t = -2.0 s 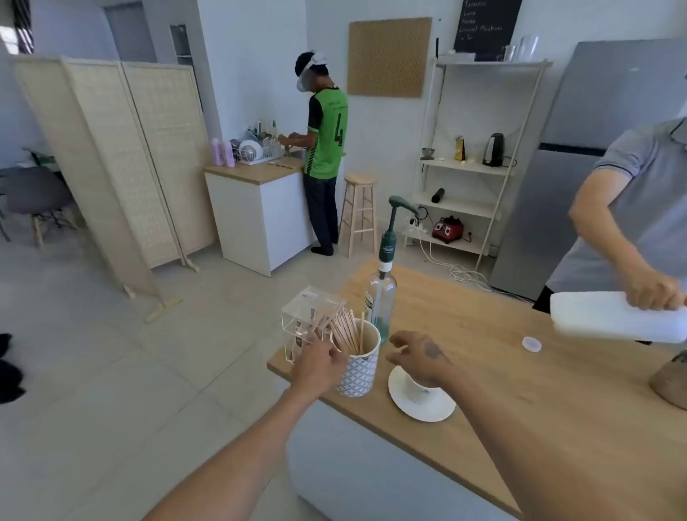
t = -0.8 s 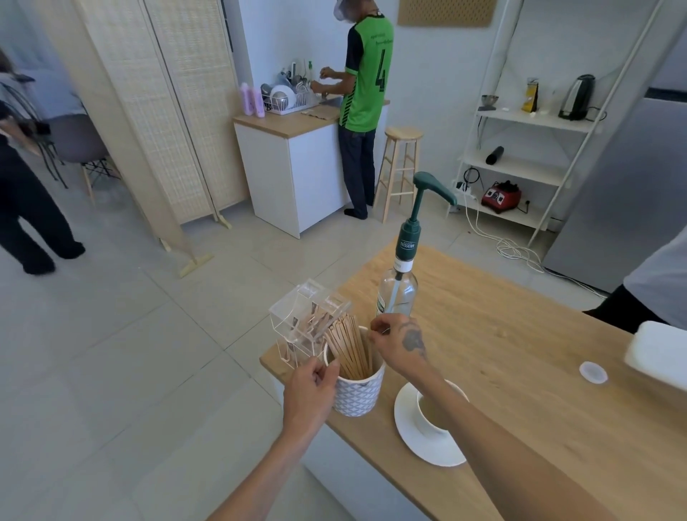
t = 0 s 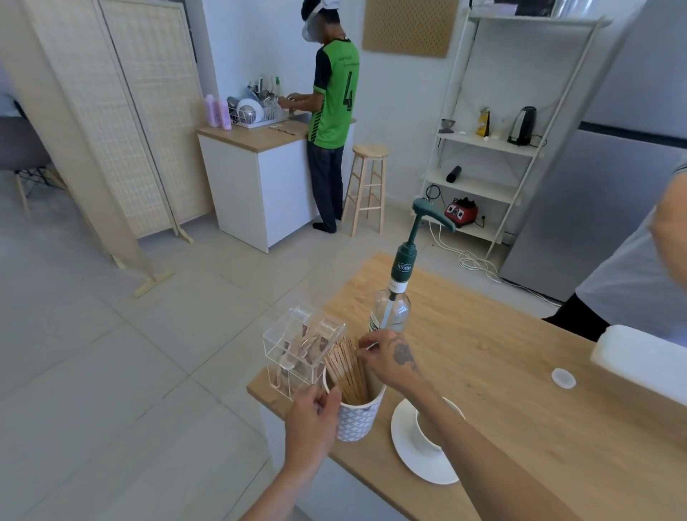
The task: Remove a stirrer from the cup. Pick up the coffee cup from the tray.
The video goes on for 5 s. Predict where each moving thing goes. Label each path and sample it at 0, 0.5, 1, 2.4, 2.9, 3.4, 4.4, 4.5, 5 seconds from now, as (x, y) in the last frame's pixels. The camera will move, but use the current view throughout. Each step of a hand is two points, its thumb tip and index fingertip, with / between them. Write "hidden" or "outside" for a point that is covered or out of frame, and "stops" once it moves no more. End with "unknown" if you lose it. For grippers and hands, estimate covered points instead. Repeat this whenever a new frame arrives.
wooden stirrer: (361, 368) (356, 349) (454, 358) (554, 441) (547, 435) (546, 432) (539, 425) stops
white coffee cup: (434, 431) (434, 431) (434, 431) (434, 431) (434, 431) (434, 431) (434, 431) (434, 431) (454, 444)
left hand: (337, 387)/(325, 414) (336, 386)/(327, 416) (403, 443)/(390, 460) (417, 455)/(413, 415) (418, 457)/(415, 412) (420, 458)/(415, 412) (421, 455)/(418, 420) (423, 455)/(419, 418) (462, 483)/(453, 420)
right hand: (356, 348)/(358, 340) (368, 334)/(366, 334) (500, 321)/(500, 313) (496, 448)/(501, 434) (479, 441)/(481, 425) (477, 435)/(478, 424) (505, 433)/(503, 430) (514, 446)/(507, 446) (490, 462)/(486, 469)

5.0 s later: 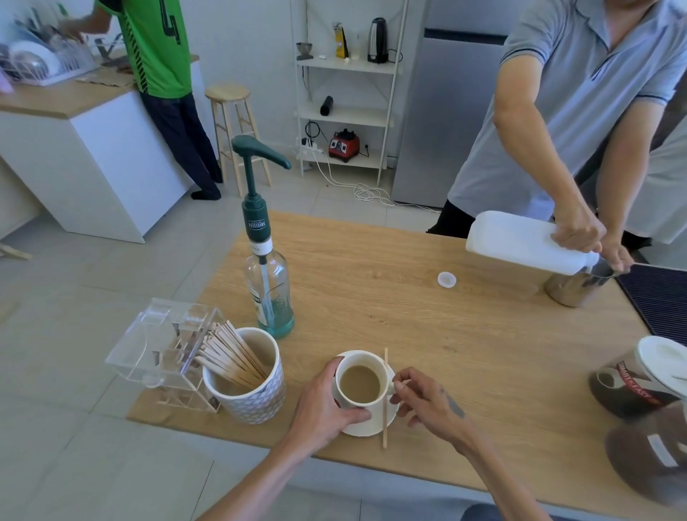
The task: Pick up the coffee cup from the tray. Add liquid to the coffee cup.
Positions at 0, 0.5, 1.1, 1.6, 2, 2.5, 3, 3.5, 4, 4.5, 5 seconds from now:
white coffee cup: (362, 381) (362, 375) (339, 282) (306, 221) (298, 202) (294, 195) (299, 205) (303, 210) (323, 231) (360, 304) (365, 369)
left hand: (374, 415)/(356, 360) (374, 409)/(356, 356) (350, 308)/(327, 254) (248, 100)/(241, 125) (288, 122)/(273, 156) (276, 134)/(273, 164) (277, 149)/(269, 174) (288, 100)/(285, 129) (237, 193)/(252, 189) (318, 283)/(346, 300) (338, 355)/(355, 365)
right hand: (396, 383)/(394, 390) (394, 377)/(392, 391) (380, 275)/(379, 306) (346, 210)/(346, 240) (336, 193)/(336, 225) (334, 183)/(331, 216) (339, 195)/(335, 227) (341, 201)/(337, 232) (363, 229)/(359, 257) (399, 308)/(395, 334) (399, 373)/(392, 391)

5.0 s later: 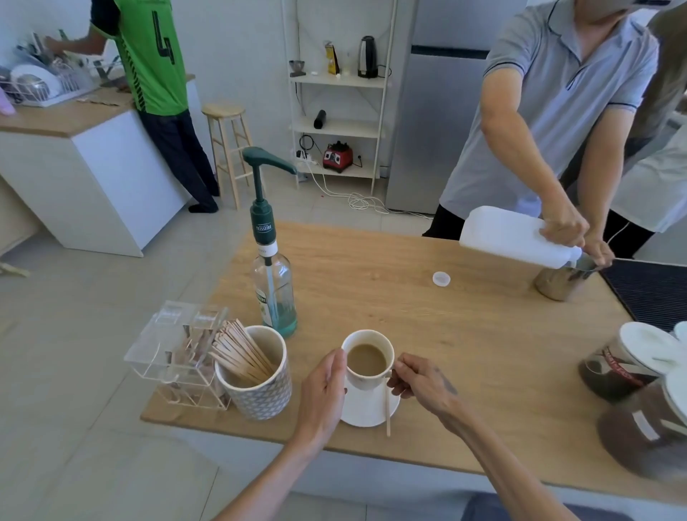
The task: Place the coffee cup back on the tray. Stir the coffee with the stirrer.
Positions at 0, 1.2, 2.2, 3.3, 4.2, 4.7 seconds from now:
wooden stirrer: (388, 404) (388, 404) (425, 334) (393, 368) (384, 365) (392, 373)
white coffee cup: (367, 360) (365, 373) stops
left hand: (342, 346)/(358, 357) (379, 405)/(349, 334) (376, 400)/(358, 340) (376, 402)/(358, 341) stops
right hand: (399, 364)/(394, 380) (399, 349)/(402, 359) (437, 305)/(444, 316) (407, 363)/(405, 366) (395, 367)/(390, 365) (407, 366)/(401, 371)

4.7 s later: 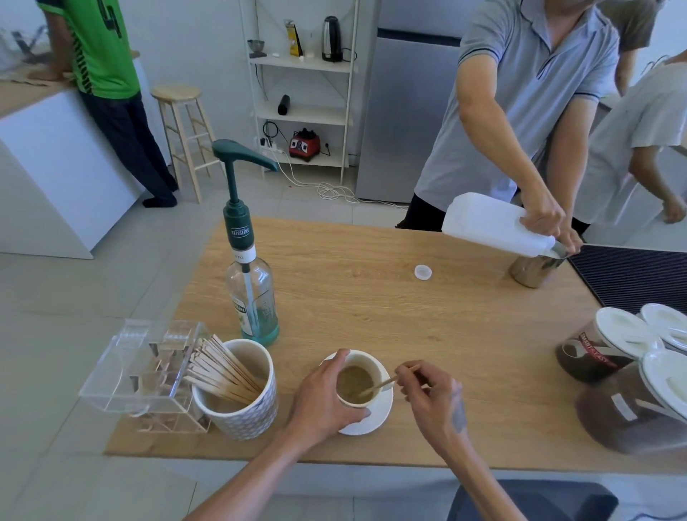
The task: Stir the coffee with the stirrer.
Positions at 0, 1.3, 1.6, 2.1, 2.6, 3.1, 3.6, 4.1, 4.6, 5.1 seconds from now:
wooden stirrer: (389, 380) (385, 365) (387, 369) (379, 375) (391, 376) (384, 368) (385, 378) (390, 367) (383, 374) (394, 375)
right hand: (401, 370)/(397, 375) (390, 360)/(389, 363) (399, 362)/(396, 366) (385, 373)/(382, 373) (403, 365)/(400, 370) (390, 366)/(387, 367) (393, 368)/(390, 373) (399, 362)/(396, 366) (389, 374)/(384, 374) (405, 367)/(401, 370)

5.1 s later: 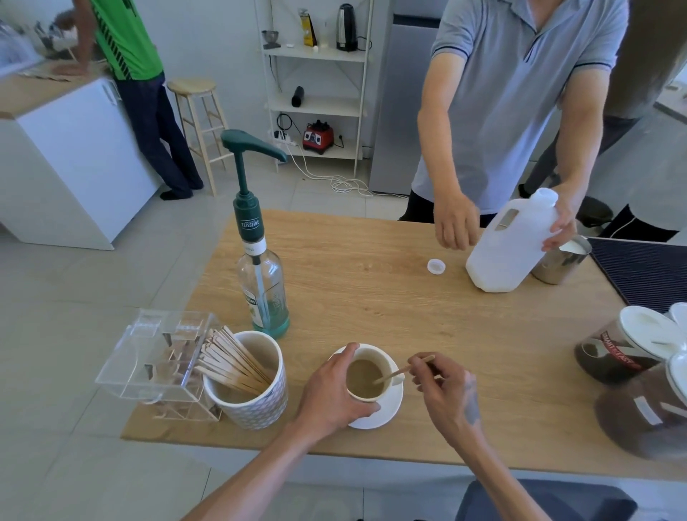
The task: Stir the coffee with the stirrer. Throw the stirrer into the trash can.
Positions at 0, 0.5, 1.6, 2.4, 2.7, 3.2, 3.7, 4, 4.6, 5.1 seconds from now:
wooden stirrer: (404, 371) (407, 375) (413, 364) (421, 368) (421, 378) (481, 405) outside outside outside hidden
left hand: (381, 405)/(358, 341) (380, 405)/(358, 342) (380, 405)/(360, 343) (382, 406)/(360, 343) (379, 403)/(359, 342) (385, 398)/(351, 331) (532, 491)/(528, 463) (548, 510)/(550, 465) (539, 510)/(553, 450) (554, 491)/(543, 463)
right hand: (415, 362)/(411, 366) (424, 365)/(418, 370) (442, 341)/(438, 363) (454, 361)/(449, 364) (455, 379)/(451, 379) (526, 425)/(519, 422) outside outside outside outside

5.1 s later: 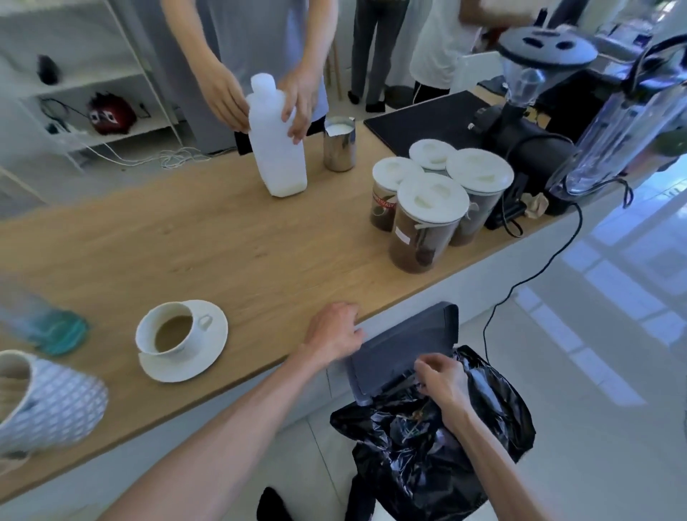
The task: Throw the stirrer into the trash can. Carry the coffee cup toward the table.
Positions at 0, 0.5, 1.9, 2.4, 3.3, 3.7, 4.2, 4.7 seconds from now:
white coffee cup: (171, 332) (171, 332) (171, 332) (184, 338) (355, 346) (450, 375) (604, 509) outside
white saucer: (184, 342) (184, 342) (184, 342) (192, 351) (353, 359) (440, 386) (565, 503) outside
left hand: (360, 328)/(354, 313) (186, 259)/(175, 247) (147, 356)/(146, 343) (159, 363)/(155, 345) (325, 360)/(324, 334) (398, 388)/(411, 351) (500, 471)/(533, 437) outside
right hand: (419, 363)/(415, 361) (258, 286)/(259, 289) (220, 334)/(217, 321) (235, 338)/(233, 323) (390, 363)/(394, 341) (479, 406)/(486, 382) outside outside

